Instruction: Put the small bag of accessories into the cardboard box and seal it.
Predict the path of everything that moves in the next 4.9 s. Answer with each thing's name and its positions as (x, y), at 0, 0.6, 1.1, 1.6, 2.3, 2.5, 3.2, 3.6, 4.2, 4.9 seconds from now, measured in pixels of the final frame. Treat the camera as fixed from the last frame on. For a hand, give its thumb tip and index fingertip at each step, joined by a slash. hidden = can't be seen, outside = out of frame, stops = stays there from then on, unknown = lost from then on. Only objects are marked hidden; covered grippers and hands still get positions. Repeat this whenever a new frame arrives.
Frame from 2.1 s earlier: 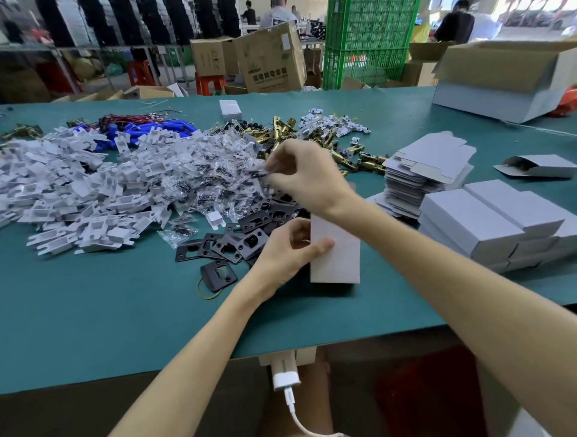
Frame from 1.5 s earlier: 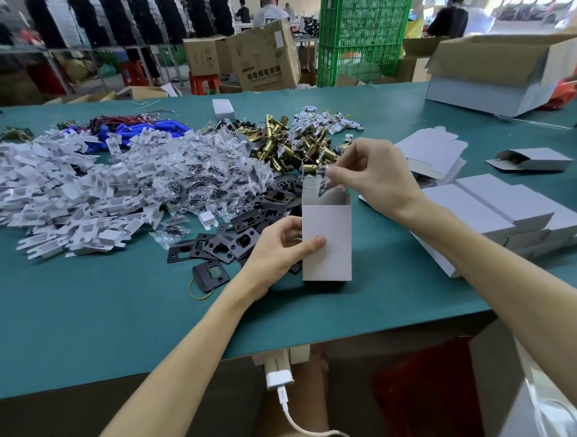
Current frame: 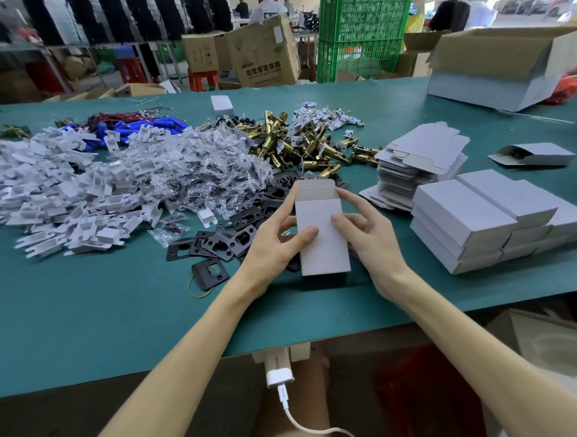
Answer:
white cardboard box: (322, 234) (330, 253) (332, 260) (331, 269) (325, 266) (326, 266) (330, 257) (331, 258) (333, 259) (342, 269)
left hand: (314, 225)/(296, 183) (307, 217)/(315, 215) (309, 224)/(318, 204) (305, 216)/(314, 216) (303, 222)/(307, 221) (303, 223)/(308, 221) (297, 216)/(308, 213) (299, 219)/(306, 223) (306, 227)/(313, 223) (320, 242)/(324, 220)
right hand: (334, 215)/(336, 190) (336, 214)/(330, 221) (330, 218)/(332, 219) (322, 225)/(326, 225) (318, 234)/(319, 223) (319, 233)/(321, 229) (328, 225)/(331, 220) (329, 225)/(335, 226) (331, 224)/(330, 219) (335, 234)/(339, 208)

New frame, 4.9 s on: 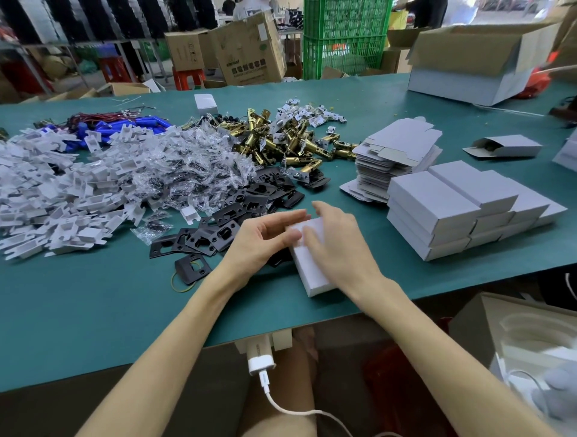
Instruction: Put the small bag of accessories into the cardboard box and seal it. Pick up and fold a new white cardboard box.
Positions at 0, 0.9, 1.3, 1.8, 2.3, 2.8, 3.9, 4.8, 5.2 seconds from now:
white cardboard box: (316, 258) (375, 238) (397, 235) (444, 226) (435, 227) stops
white folding cardboard box: (401, 139) (401, 139) (401, 139) (401, 139) (403, 137) (380, 143) (242, 196) (258, 208) (253, 205)
stack of closed white boxes: (461, 207) (461, 207) (462, 208) (508, 197) (498, 193) stops
left hand: (298, 234)/(302, 213) (285, 230)/(293, 212) (283, 229)/(293, 215) (283, 229)/(295, 215) (283, 228)/(295, 214) (283, 225)/(295, 213) (244, 192)/(257, 187) (274, 241)/(282, 192) (281, 232)/(275, 190)
right hand: (313, 226)/(316, 202) (313, 231)/(320, 200) (339, 230)/(339, 198) (388, 228)/(374, 206) (373, 164)/(394, 128) (382, 168)/(364, 154) (301, 203)/(291, 209) (298, 226)/(297, 207) (298, 221)/(295, 207)

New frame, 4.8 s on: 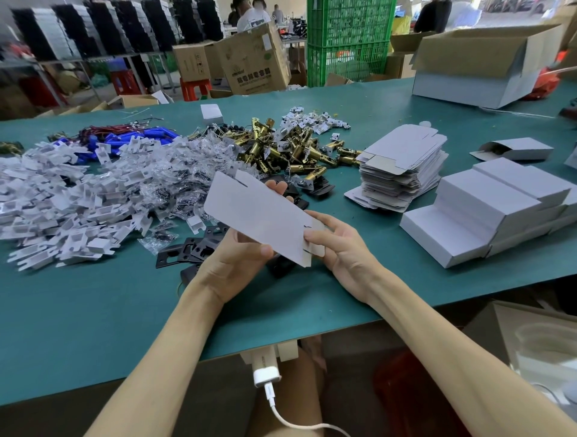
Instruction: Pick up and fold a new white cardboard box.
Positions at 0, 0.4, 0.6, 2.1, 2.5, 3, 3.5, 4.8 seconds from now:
white folding cardboard box: (263, 217) (258, 214) (266, 217) (290, 230) (291, 221) (290, 237) (295, 245) (306, 262)
left hand: (279, 251)/(286, 201) (286, 243)/(280, 200) (284, 232)/(285, 203) (279, 220)/(287, 223) (277, 224)/(283, 222) (273, 224)/(282, 200) (276, 223)/(281, 210) (286, 223)/(291, 226)
right hand: (303, 235)/(302, 216) (303, 230)/(300, 216) (300, 231)/(298, 221) (315, 218)/(305, 241) (321, 209)/(308, 218) (301, 217)/(302, 192) (305, 220)/(307, 208) (311, 216)/(312, 222)

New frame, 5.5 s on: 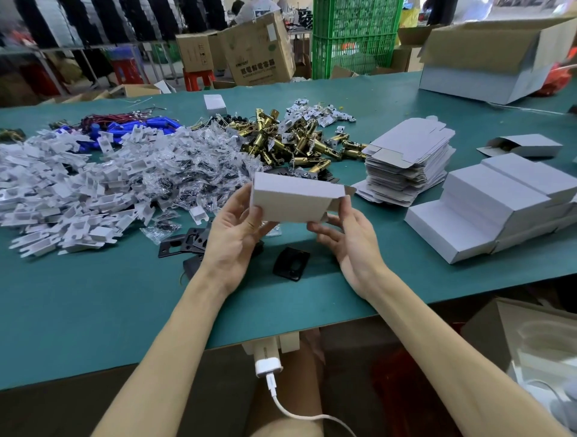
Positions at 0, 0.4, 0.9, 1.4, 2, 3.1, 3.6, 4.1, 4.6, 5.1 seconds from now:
white folding cardboard box: (296, 199) (322, 208) (317, 205) (317, 205) (315, 203) (320, 207) (313, 208) (314, 207) (315, 206) (320, 204)
left hand: (259, 206)/(258, 185) (290, 233)/(291, 213) (278, 214)/(281, 201) (276, 214)/(277, 194) (268, 210)/(273, 194) (272, 214)/(267, 232) (265, 212)/(259, 228) (267, 209)/(259, 231) (267, 211)/(261, 233) (273, 211)/(267, 234)
right hand: (342, 197)/(327, 205) (343, 193)/(326, 199) (332, 200)/(325, 199) (333, 201)/(324, 199) (327, 201)/(320, 199) (328, 205)/(338, 197) (318, 215)/(328, 227) (327, 208)/(339, 229) (330, 206)/(332, 224) (336, 205)/(332, 217)

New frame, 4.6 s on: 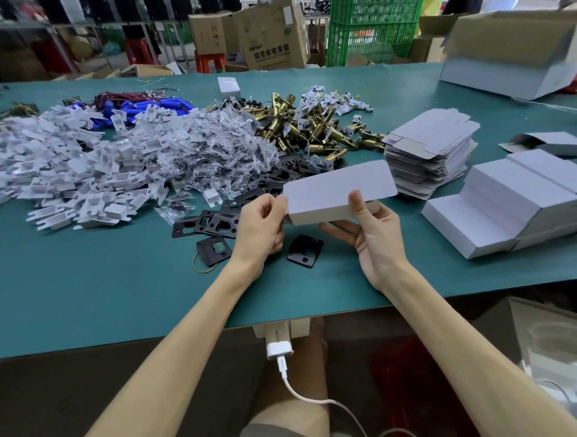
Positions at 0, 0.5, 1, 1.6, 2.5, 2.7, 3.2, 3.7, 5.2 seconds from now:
white folding cardboard box: (334, 193) (339, 192) (336, 192) (327, 195) (331, 202) (322, 210) (316, 202) (328, 199) (284, 185)
left hand: (283, 196)/(276, 218) (289, 196)/(283, 219) (288, 194)/(282, 219) (279, 187)/(272, 199) (281, 195)/(282, 194) (281, 191)/(282, 180) (273, 191)/(279, 185) (313, 206)/(304, 185) (276, 185)/(278, 196)
right hand: (351, 193)/(351, 212) (357, 192)/(351, 206) (353, 196)/(352, 210) (333, 202)/(327, 190) (322, 215)/(322, 200) (316, 223)/(319, 210) (316, 226)/(349, 170) (346, 199)/(349, 190) (329, 167)/(326, 163)

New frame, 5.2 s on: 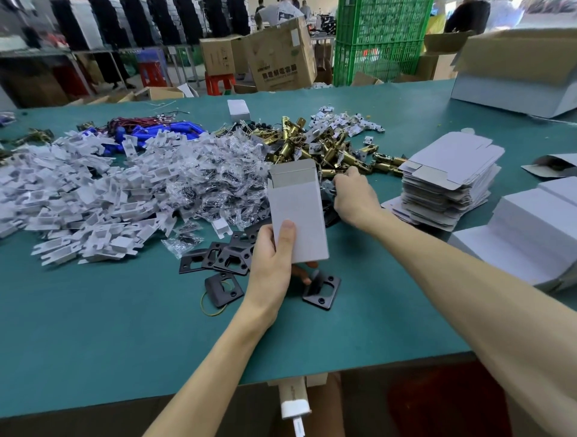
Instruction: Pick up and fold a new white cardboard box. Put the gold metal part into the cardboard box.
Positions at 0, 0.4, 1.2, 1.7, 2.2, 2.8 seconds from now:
white folding cardboard box: (298, 219) (298, 219) (306, 219) (327, 226) (332, 232) (331, 239)
gold metal latch: hidden (344, 184) (356, 250) (375, 254) (379, 175) (334, 196)
left hand: (290, 220)/(291, 230) (289, 219)/(290, 230) (301, 228)/(297, 225) (323, 249)/(305, 236) (325, 246)/(314, 230) (331, 256)/(319, 237)
right hand: (344, 194)/(340, 190) (352, 188)/(341, 182) (348, 226)/(368, 246) (358, 243)/(368, 241) (377, 162)/(383, 145) (317, 199)/(326, 174)

